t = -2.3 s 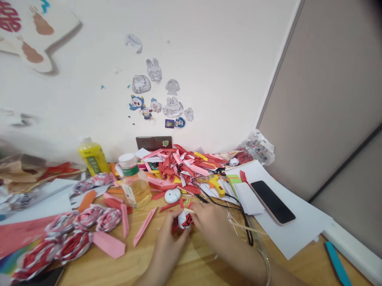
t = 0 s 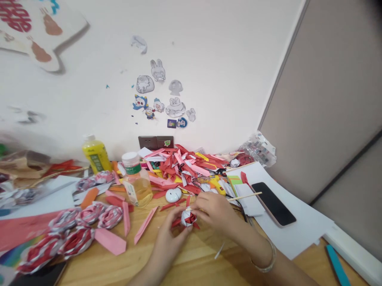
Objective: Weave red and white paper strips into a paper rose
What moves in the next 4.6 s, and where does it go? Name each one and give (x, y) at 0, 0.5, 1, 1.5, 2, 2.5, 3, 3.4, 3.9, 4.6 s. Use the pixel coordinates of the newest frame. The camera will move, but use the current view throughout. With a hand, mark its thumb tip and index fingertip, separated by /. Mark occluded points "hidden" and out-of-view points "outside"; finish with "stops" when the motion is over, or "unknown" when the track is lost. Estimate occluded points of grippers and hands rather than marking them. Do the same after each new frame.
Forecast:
thin wooden stick: (226, 200) (227, 199) (229, 206) (230, 206) (232, 207) (231, 209) (233, 211) (230, 210) (224, 210) (225, 208)

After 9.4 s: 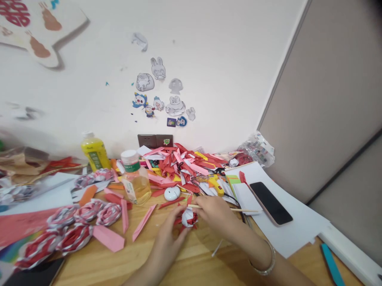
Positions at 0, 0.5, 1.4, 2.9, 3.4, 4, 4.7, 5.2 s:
red and white paper rose: (189, 218) (188, 218) (191, 219) (188, 227) stops
thin wooden stick: (226, 209) (225, 206) (218, 211) (227, 203) (228, 204) (228, 206) (220, 205) (221, 207)
left hand: (187, 226)/(187, 208) (187, 225)/(186, 208) (190, 227)/(189, 208) (187, 233)/(193, 216) (189, 235)/(196, 219) (188, 237)/(196, 218) stops
right hand: (192, 208)/(198, 210) (197, 207)/(196, 210) (199, 197)/(198, 196) (193, 219)/(194, 222) (195, 221)/(198, 223) (195, 220)/(196, 222) stops

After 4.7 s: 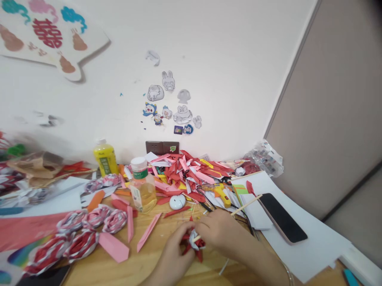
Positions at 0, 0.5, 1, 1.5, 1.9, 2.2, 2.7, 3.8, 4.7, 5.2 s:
right hand: (201, 228)/(201, 233) (201, 229)/(200, 233) (200, 228)/(198, 229) (200, 228)/(199, 230) (201, 228)/(199, 231) (200, 229)/(199, 232) (200, 232)/(200, 233) (200, 232)/(200, 239) (199, 232)/(199, 238) (201, 236)/(198, 236)

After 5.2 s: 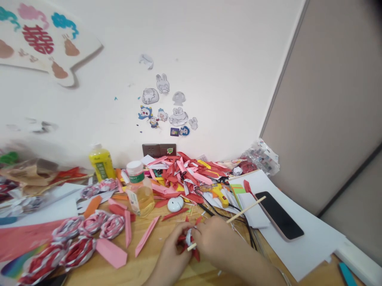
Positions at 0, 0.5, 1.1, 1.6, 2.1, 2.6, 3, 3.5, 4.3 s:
red and white paper rose: (189, 240) (184, 218) (185, 223) (187, 223) (188, 226) (186, 227) (187, 229) stops
thin wooden stick: (227, 222) (239, 223) (233, 234) (233, 225) (229, 213) (232, 214) (228, 219) (229, 222) (224, 212)
left hand: (194, 247)/(197, 230) (187, 225)/(181, 207) (191, 230)/(184, 217) (191, 230)/(185, 220) (196, 235)/(189, 214) (193, 234)/(188, 216) (195, 237)/(190, 217) (197, 241)/(196, 221) (197, 238)/(195, 220)
right hand: (200, 238)/(196, 237) (200, 214)/(200, 215) (195, 221)/(197, 228) (197, 220)/(201, 227) (199, 221)/(201, 223) (197, 224)/(199, 220) (193, 232)/(193, 231) (199, 241)/(197, 241) (195, 234)/(196, 236)

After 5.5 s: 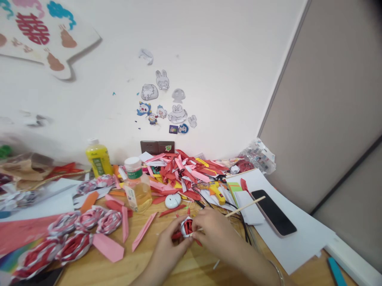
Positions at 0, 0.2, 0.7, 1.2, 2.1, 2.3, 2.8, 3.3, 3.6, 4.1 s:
right hand: (193, 233)/(195, 235) (195, 232)/(195, 238) (199, 235)/(198, 239) (199, 235)/(199, 239) (199, 230)/(201, 237) (198, 230)/(200, 236) (198, 231)/(198, 231) stops

